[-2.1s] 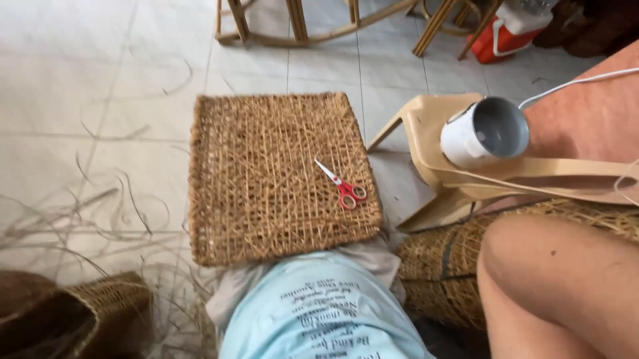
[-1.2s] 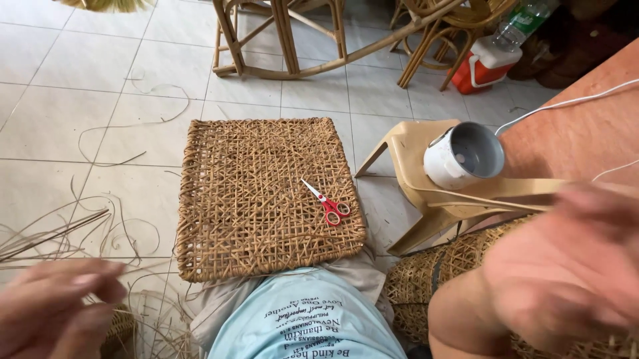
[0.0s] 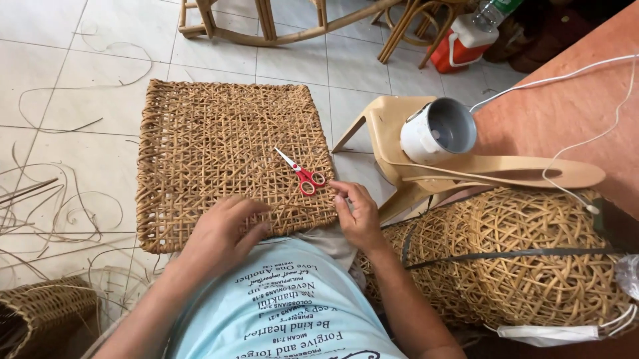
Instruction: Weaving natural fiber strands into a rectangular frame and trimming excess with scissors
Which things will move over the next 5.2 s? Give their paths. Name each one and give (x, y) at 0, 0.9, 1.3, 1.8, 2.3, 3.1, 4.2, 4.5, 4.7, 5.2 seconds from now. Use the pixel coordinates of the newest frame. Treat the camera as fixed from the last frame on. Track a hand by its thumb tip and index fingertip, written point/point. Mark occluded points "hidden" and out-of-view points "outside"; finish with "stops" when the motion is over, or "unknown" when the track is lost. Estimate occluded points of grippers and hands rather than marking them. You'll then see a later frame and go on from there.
woven rectangular rattan panel: (236, 162) (233, 158) (233, 159) (229, 160) (234, 161) (242, 160) (245, 157) (249, 156) stops
red-handled scissors: (301, 173) (299, 173) (303, 172) (301, 174) (304, 184) (306, 187) (348, 185) (350, 194) stops
left hand: (268, 230)/(271, 215) (267, 212)/(264, 197) (221, 190)/(219, 166) (205, 192)/(178, 153) (220, 200)/(198, 156) (272, 226)/(275, 197) stops
right hand: (337, 196)/(330, 183) (292, 193)/(297, 168) (302, 189)/(307, 169) (302, 190)/(305, 171) (303, 188)/(303, 171) (309, 188)/(306, 178) (345, 181)/(344, 168) (344, 189)/(344, 178) stops

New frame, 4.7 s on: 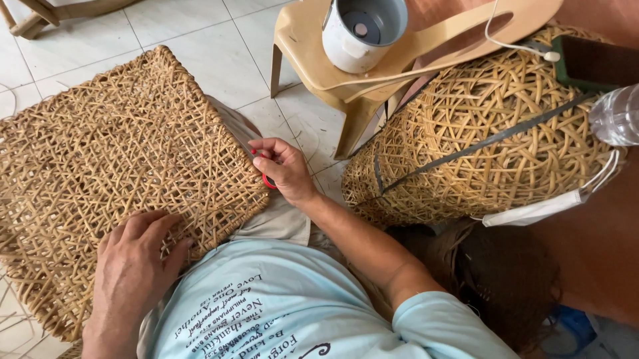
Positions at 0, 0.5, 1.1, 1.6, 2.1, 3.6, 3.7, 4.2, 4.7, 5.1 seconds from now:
woven rectangular rattan panel: (120, 177) (123, 175) (114, 181) (81, 202) stops
red-handled scissors: (265, 170) (264, 168) (277, 202) (277, 221) (256, 231) stops
long thin rattan strand: hidden hidden hidden hidden (130, 212) (178, 155) (242, 183) (306, 215) (230, 196) (221, 192)
left hand: (191, 242)/(178, 213) (191, 241)/(177, 214) (167, 207)/(169, 202) (86, 210)/(77, 197) (1, 251)/outside (37, 189)/(34, 175) (111, 206)/(112, 189) (168, 207)/(165, 193) (202, 206)/(190, 198) (183, 206)/(174, 196)
right hand: (256, 162)/(251, 146) (257, 161)/(251, 146) (270, 204)/(259, 191) (274, 238)/(264, 226) (245, 228)/(248, 213) (260, 147)/(223, 177) (281, 131)/(231, 189) (245, 198)/(243, 215) (213, 221)/(216, 201) (224, 215)/(214, 191)

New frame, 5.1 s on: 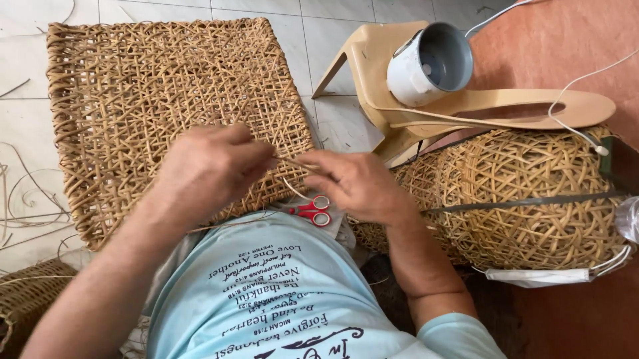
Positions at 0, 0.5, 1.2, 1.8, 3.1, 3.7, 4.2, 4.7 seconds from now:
long thin rattan strand: (295, 164) (290, 171) (413, 184) (421, 174) (440, 178) (437, 184) (442, 170) (430, 193)
left hand: (274, 163)/(268, 151) (253, 175)/(271, 161) (278, 158)/(279, 141) (296, 168)/(297, 156) (279, 174)/(281, 169) (270, 191)/(278, 190) stops
right hand: (306, 184)/(301, 160) (304, 172)/(298, 175) (309, 246)/(300, 228) (314, 167)/(304, 149) (312, 159)/(304, 155) (300, 167)/(296, 168) (291, 164)/(298, 166) (302, 174)/(295, 170)

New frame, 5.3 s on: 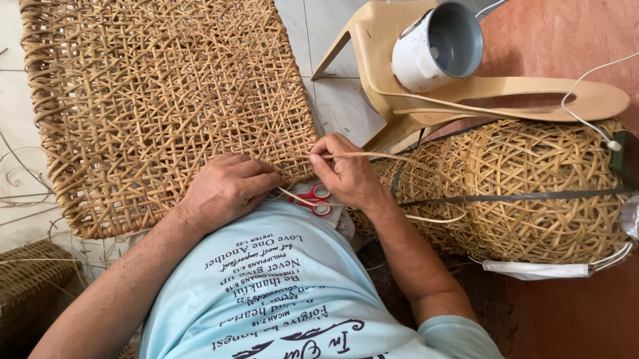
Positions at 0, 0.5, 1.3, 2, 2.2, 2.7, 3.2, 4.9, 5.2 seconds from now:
long thin rattan strand: (444, 182) (430, 200) (431, 204) (445, 283) (439, 225) (428, 198) (436, 236) (327, 182) (325, 175)
left hand: (274, 183)/(279, 182) (277, 183)/(281, 182) (282, 155)/(267, 152) (255, 136)/(247, 143) (255, 140)/(246, 145) (255, 141)/(247, 144) (255, 140)/(247, 144) (56, 52)/(45, 9) (272, 160)/(267, 143)
right hand: (310, 156)/(310, 152) (301, 166)/(299, 162) (301, 166)/(299, 159) (326, 257)/(325, 225) (345, 223)/(356, 173) (315, 219)/(322, 169) (273, 193)/(304, 135) (295, 164)/(293, 158) (295, 164)/(292, 155)

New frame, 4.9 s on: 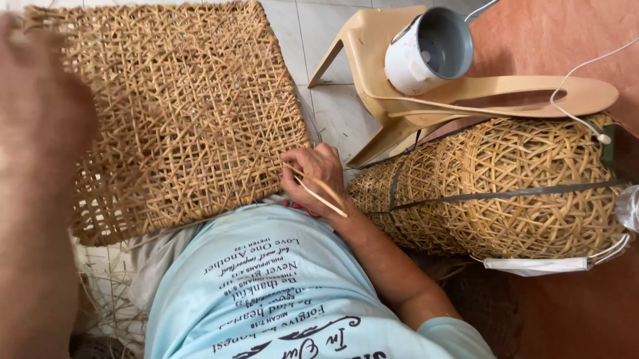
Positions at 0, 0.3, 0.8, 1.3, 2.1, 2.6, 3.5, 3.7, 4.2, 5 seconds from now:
long thin rattan strand: (319, 185) (317, 179) (205, 121) (202, 140) (220, 138) (250, 150) (283, 185) (281, 182) (279, 172) (306, 198)
left hand: (55, 71)/(44, 32) (264, 166)/(259, 149) (132, 91)/(130, 90) (240, 149)/(242, 131) (219, 134)/(206, 142) (246, 141)/(222, 142) (234, 136)/(213, 151) (240, 142)/(220, 156) (251, 146)/(227, 159) (236, 134)/(213, 144)
right hand: (287, 168)/(284, 163) (287, 169)/(283, 160) (286, 173)/(282, 160) (287, 174)/(283, 159) (284, 173)/(282, 163) (303, 176)/(297, 158) (298, 188)/(300, 189) (301, 183)/(302, 187) (315, 177)/(313, 182) (312, 176)/(307, 180)

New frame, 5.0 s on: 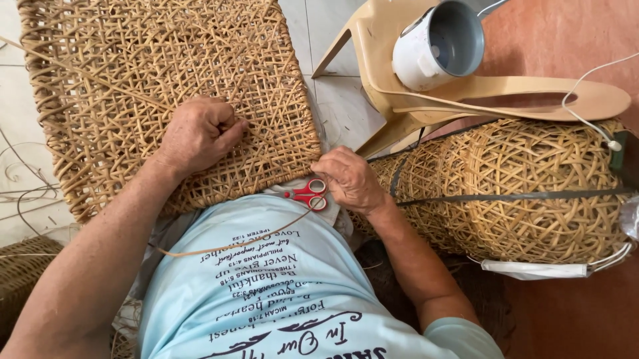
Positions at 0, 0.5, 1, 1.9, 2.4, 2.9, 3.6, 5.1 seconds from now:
woven rectangular rattan panel: (170, 98) (171, 98) (169, 101) (162, 98) (135, 125) (128, 128) (108, 129) (108, 129)
long thin rattan strand: (312, 194) (322, 199) (337, 168) (312, 173) (299, 161) (260, 150) (224, 138) (378, 198)
left hand: (244, 125)/(220, 135) (250, 126)/(229, 139) (208, 120)/(178, 113) (101, 123)/(84, 110) (66, 156)/(52, 152) (44, 156)/(30, 184) (60, 130)/(51, 135) (209, 135)/(207, 135)
right hand: (318, 172)/(313, 175) (318, 184)/(313, 179) (377, 171)/(369, 169) (295, 139)/(295, 131) (275, 129)/(272, 117) (271, 139)/(272, 87) (301, 141)/(293, 156) (254, 128)/(238, 135)

